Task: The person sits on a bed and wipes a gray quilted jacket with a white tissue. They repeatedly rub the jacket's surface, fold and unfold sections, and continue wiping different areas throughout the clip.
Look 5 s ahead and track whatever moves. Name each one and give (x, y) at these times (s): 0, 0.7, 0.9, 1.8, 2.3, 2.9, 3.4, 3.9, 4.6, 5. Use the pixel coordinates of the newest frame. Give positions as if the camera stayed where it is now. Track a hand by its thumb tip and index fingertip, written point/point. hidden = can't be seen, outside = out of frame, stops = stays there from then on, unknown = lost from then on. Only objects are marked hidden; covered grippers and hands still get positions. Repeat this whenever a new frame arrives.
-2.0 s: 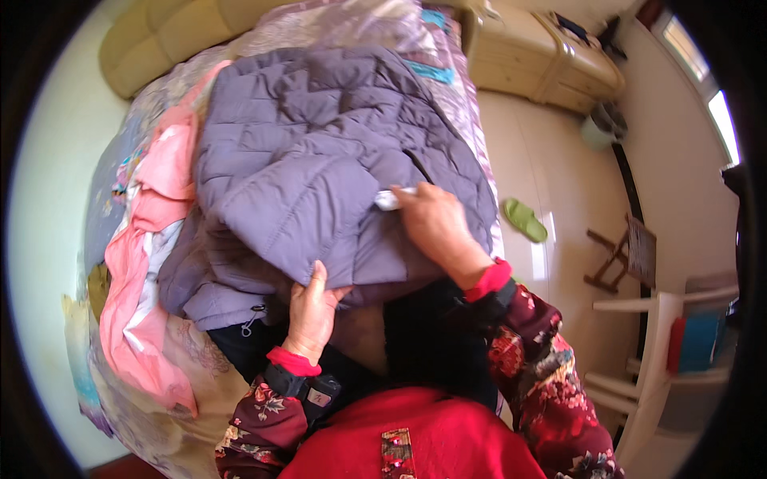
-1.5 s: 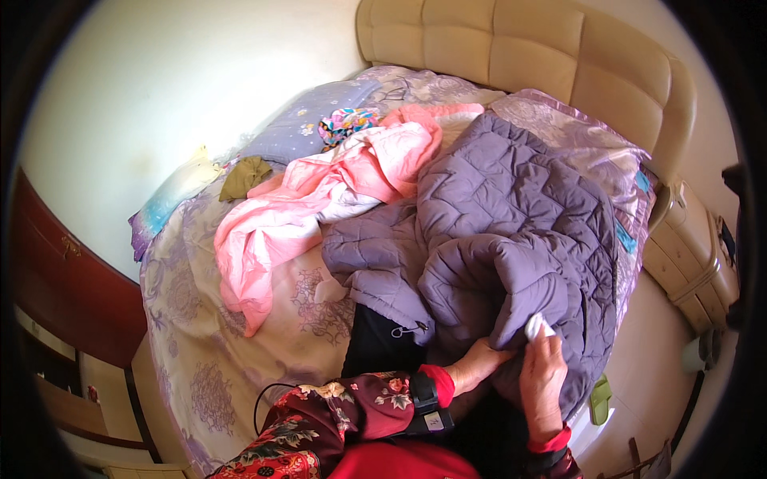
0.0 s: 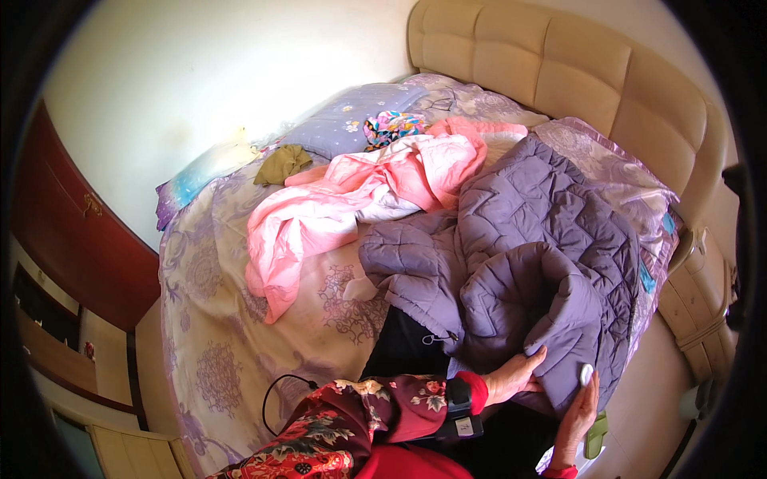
gray quilted jacket: (527, 245) (525, 241) (527, 239) (527, 242) (537, 263) (563, 288) (574, 277) (577, 283) (570, 294) (570, 296)
white tissue: (586, 375) (579, 373) (572, 362) (561, 375) (554, 373) (605, 370) (570, 364) (556, 375) (558, 379) (596, 369)
left hand: (543, 347)/(553, 354) (535, 335)/(548, 342) (556, 374)/(563, 368) (550, 355)/(561, 363) (551, 355)/(560, 365) (539, 351)/(548, 365) (544, 365)/(550, 369) (540, 375)/(550, 375) (546, 369)/(558, 372) (537, 363)/(551, 371)
right hand: (584, 390)/(589, 376) (578, 388)/(582, 371) (570, 382)/(574, 364) (549, 396)/(560, 371) (547, 396)/(560, 374) (590, 388)/(592, 384) (556, 381)/(573, 364) (535, 386)/(562, 363) (548, 393)/(567, 371) (595, 373)/(592, 365)

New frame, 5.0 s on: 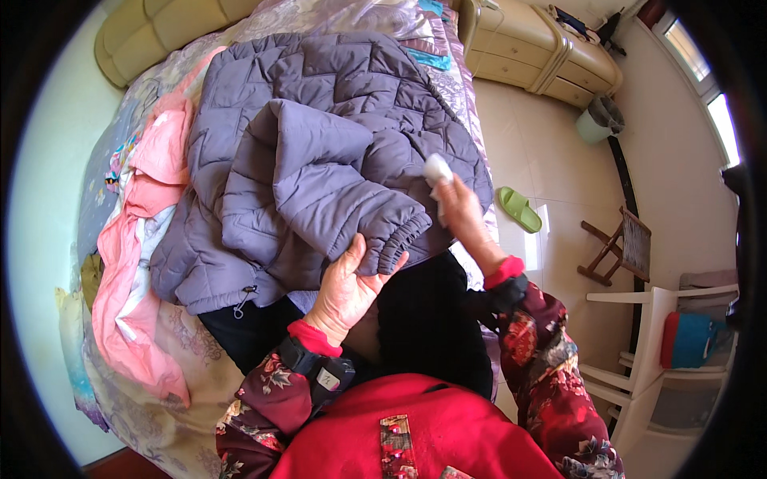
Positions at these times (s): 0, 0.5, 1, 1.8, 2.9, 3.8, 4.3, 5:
gray quilted jacket: (324, 146) (314, 142) (310, 148) (279, 163) (281, 151) (273, 160) (274, 152) (289, 168)
white tissue: (437, 177) (384, 284) (386, 343) (390, 464) (372, 251) (385, 244) (460, 220) (500, 215)
left hand: (354, 233)/(380, 225) (356, 240)/(382, 242) (358, 239)/(384, 239) (366, 239)/(392, 238) (339, 279)/(352, 271) (174, 306)/(203, 309) (156, 271)/(172, 256) (272, 401)/(260, 360)
right hand: (438, 183)/(431, 177) (417, 288)/(387, 275) outside outside (397, 254)/(391, 236) (404, 251)/(394, 231) (462, 225)/(465, 216) (495, 200)/(482, 192)

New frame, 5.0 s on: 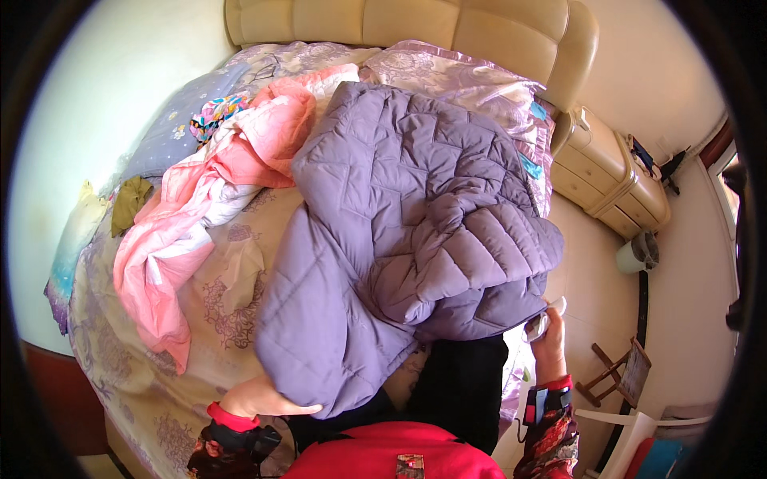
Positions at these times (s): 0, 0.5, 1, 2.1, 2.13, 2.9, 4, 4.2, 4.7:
gray quilted jacket: (407, 216) (403, 215) (400, 209) (386, 197) (387, 198) (403, 205) (418, 235) (435, 241) (424, 235)
white tissue: (545, 319) (538, 278) (527, 261) (537, 279) (529, 292) (569, 285) (493, 329) (505, 269) (467, 270)
left hand: (308, 413)/(307, 371) (256, 184)/(266, 202) (329, 170)/(330, 175) (310, 225)/(312, 224) (306, 226)/(311, 224) (346, 294)/(360, 283) (420, 384)/(417, 387) (443, 390)/(445, 393) (444, 411)/(470, 390)
right hand: (546, 305)/(538, 296) (552, 251)/(533, 256) (527, 251)/(529, 248) (528, 267)/(524, 269) (518, 281)/(514, 283) (544, 292)/(544, 283) (500, 349)/(495, 322) (497, 304)/(496, 272) (468, 295)/(464, 275)

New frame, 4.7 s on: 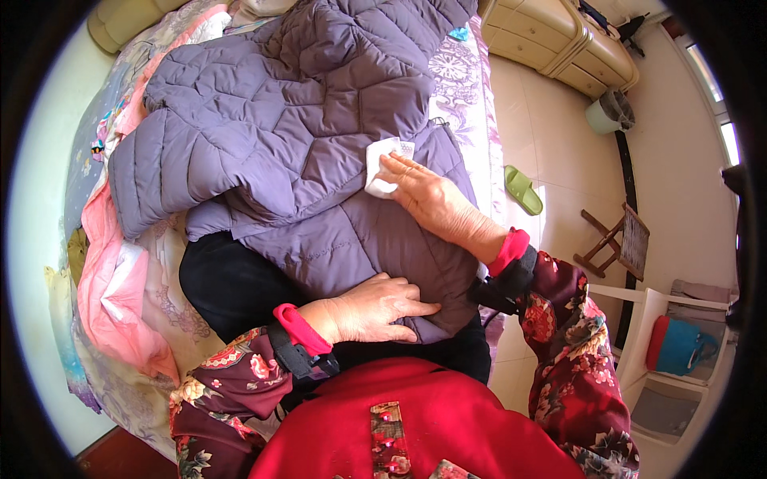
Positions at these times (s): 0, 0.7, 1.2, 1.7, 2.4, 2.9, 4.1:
gray quilted jacket: (314, 144) (324, 135) (326, 136) (329, 138) (320, 139) stops
white tissue: (385, 165) (431, 152) (438, 163) (425, 224) (431, 179) (396, 144) (473, 251)
left hand: (412, 341)/(436, 307) (338, 336)/(369, 324) (353, 340)/(381, 326) (410, 337)/(434, 295) (410, 342)/(438, 294) (414, 342)/(442, 291) (355, 327)/(376, 290)
right hand: (396, 194)/(382, 172) (437, 187)/(427, 167) (435, 187)/(426, 165) (450, 264)/(437, 229) (428, 217)/(424, 184) (411, 176)/(399, 154) (473, 235)/(461, 243)

